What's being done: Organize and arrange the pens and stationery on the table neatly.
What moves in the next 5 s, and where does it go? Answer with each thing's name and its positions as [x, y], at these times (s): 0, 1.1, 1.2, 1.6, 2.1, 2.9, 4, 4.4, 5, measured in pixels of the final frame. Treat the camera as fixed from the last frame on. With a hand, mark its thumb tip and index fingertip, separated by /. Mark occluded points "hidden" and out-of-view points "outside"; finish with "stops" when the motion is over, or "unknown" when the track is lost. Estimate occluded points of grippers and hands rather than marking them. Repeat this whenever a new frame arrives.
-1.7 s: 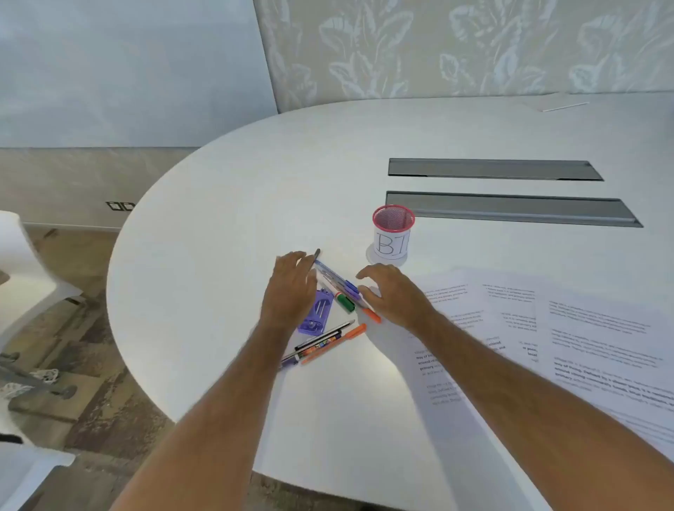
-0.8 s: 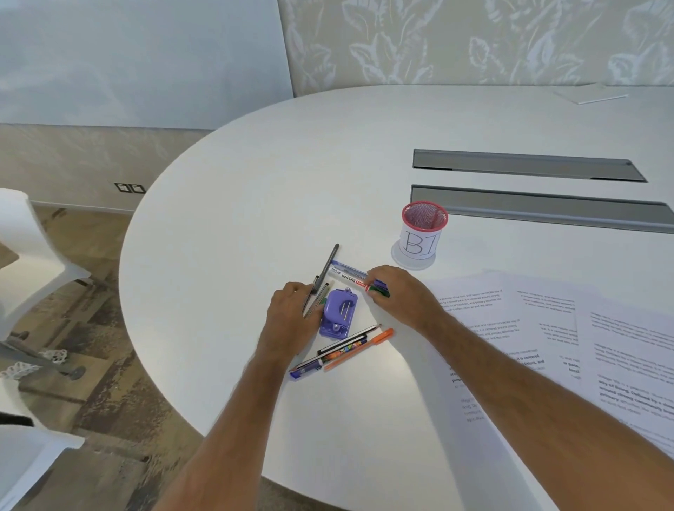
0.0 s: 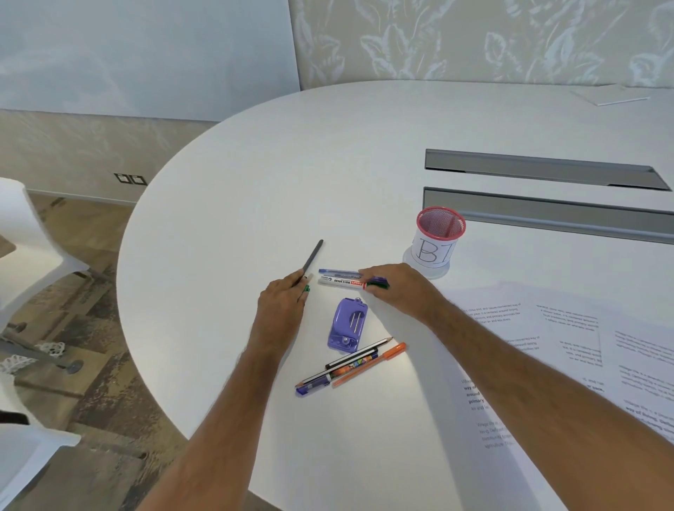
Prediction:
bunch of grey, green and yellow pens: [303, 274] [285, 271] [285, 271] [273, 273] [266, 285] stops
bunch of blue and orange pens with green marker: [354, 280] [294, 292] [294, 291] [303, 283] [289, 288] stops
bunch of orange and purple pens with pencil: [350, 365] [350, 365] [350, 365] [350, 365] [350, 365] [346, 375] [269, 347] [278, 321] [293, 307]
left hand: [299, 294]/[302, 281] [275, 287]/[288, 276] [277, 285]/[288, 274] [298, 293]/[287, 269] [311, 319]/[299, 294] [337, 388]/[337, 364] [257, 361]/[262, 345] [269, 336]/[270, 326] [287, 321]/[288, 309]
right hand: [368, 286]/[362, 279] [308, 290]/[299, 290] [308, 290]/[298, 291] [346, 275]/[337, 273] [389, 345]/[386, 334] [377, 377]/[364, 371] [292, 342]/[281, 342] [296, 314]/[290, 313] [308, 292]/[309, 284]

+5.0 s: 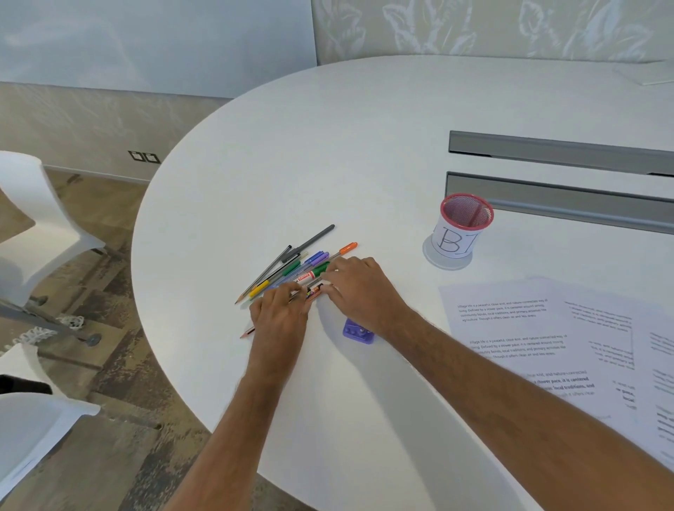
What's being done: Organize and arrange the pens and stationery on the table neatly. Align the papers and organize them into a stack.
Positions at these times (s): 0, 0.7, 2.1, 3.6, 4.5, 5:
bunch of orange and purple pens with pencil: [307, 294] [290, 307] stops
stack of printed papers: [579, 358] [579, 358] [618, 397] [609, 406] [604, 404] [607, 397]
left hand: [301, 308]/[302, 296] [389, 305]/[380, 280] [507, 346]/[482, 320] [563, 348]/[520, 323] [581, 349]/[570, 345] [599, 339]/[604, 348]
right hand: [324, 280]/[325, 272] [414, 297]/[425, 267] outside outside [643, 402]/outside [632, 391]/[655, 375]

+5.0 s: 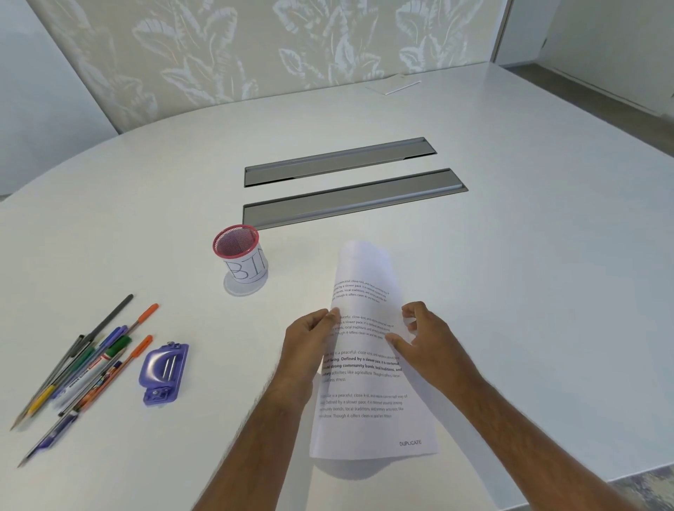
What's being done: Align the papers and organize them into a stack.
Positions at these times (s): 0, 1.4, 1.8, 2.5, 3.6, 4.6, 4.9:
stack of printed papers: [366, 351] [341, 347] [326, 260] [332, 249] [341, 264] [310, 242] [335, 252]
left hand: [338, 310]/[347, 315] [309, 313]/[309, 299] [279, 254]/[278, 233] [290, 258]/[289, 238] [306, 287]/[305, 271] [281, 278]/[268, 249] [239, 274]/[233, 263]
right hand: [388, 336]/[401, 317] [384, 303]/[401, 293] [369, 244]/[369, 228] [370, 244]/[371, 228] [369, 285]/[373, 274] [391, 278]/[392, 258] [420, 262]/[422, 251]

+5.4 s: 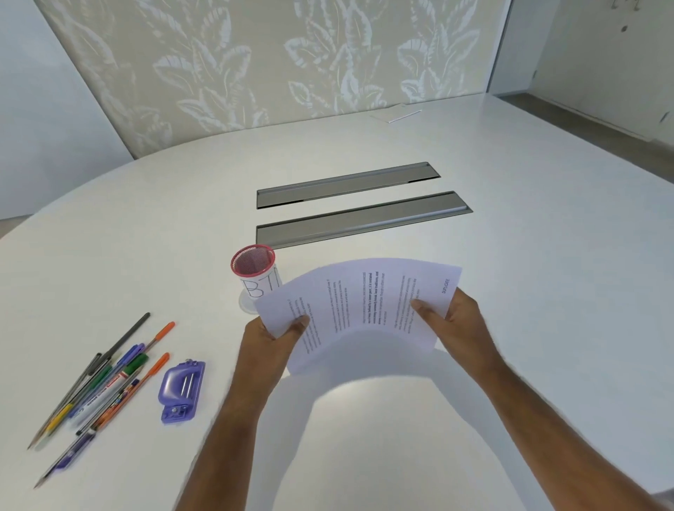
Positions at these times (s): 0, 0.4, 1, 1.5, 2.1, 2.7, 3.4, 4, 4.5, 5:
stack of printed papers: [359, 299] [358, 294] [358, 292] [354, 269] [357, 263] [364, 283] [363, 283] [359, 285] [325, 248] [358, 268]
left hand: [303, 317]/[301, 309] [309, 312]/[302, 300] [310, 311]/[304, 304] [294, 295]/[287, 282] [306, 303]/[300, 286] [321, 294]/[317, 277] [333, 299]/[335, 287] [329, 295]/[328, 288] [317, 282]/[308, 254] [278, 284]/[274, 264]
right hand: [417, 300]/[418, 290] [412, 303]/[413, 292] [410, 305]/[412, 293] [419, 296]/[424, 286] [408, 284]/[418, 257] [410, 257]/[415, 238] [395, 291]/[395, 278] [394, 303]/[393, 287] [403, 302]/[403, 281] [428, 283]/[434, 269]

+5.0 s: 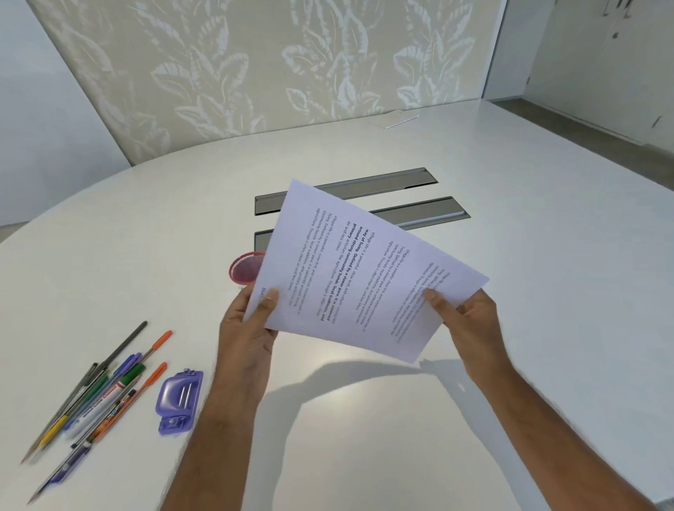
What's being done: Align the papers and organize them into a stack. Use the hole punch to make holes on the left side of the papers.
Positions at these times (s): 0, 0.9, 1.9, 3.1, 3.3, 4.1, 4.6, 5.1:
stack of printed papers: [358, 276] [364, 296] [355, 300] [350, 370] [346, 376] [337, 380] [331, 381] [331, 385]
purple hole punch: [179, 401] [179, 401] [179, 401] [179, 401] [179, 401] [176, 400] [211, 393] [240, 388]
left hand: [278, 292]/[274, 272] [304, 315]/[298, 298] [301, 312]/[298, 307] [280, 381]/[282, 373] [275, 393]/[275, 384] [167, 390]/[172, 383] [201, 386]/[204, 373] [236, 379]/[236, 370]
right hand: [428, 290]/[434, 276] [422, 305]/[424, 293] [420, 314]/[426, 308] [383, 350]/[389, 327] [379, 360]/[384, 334] [366, 371]/[362, 341] [358, 371]/[354, 343] [358, 373]/[354, 345]

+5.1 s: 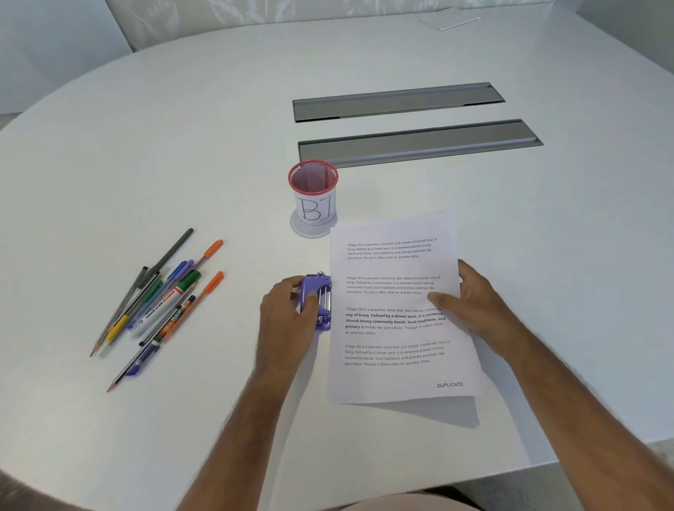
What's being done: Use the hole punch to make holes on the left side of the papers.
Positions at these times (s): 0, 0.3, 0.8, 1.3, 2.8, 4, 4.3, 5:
purple hole punch: [315, 301] [315, 301] [319, 300] [321, 301] [335, 300] stops
left hand: [308, 292]/[315, 282] [310, 292]/[314, 281] [311, 291]/[314, 280] [313, 291]/[314, 277] [327, 292]/[327, 279] [335, 255]/[328, 254] [329, 260]/[328, 254] [318, 270]/[324, 261]

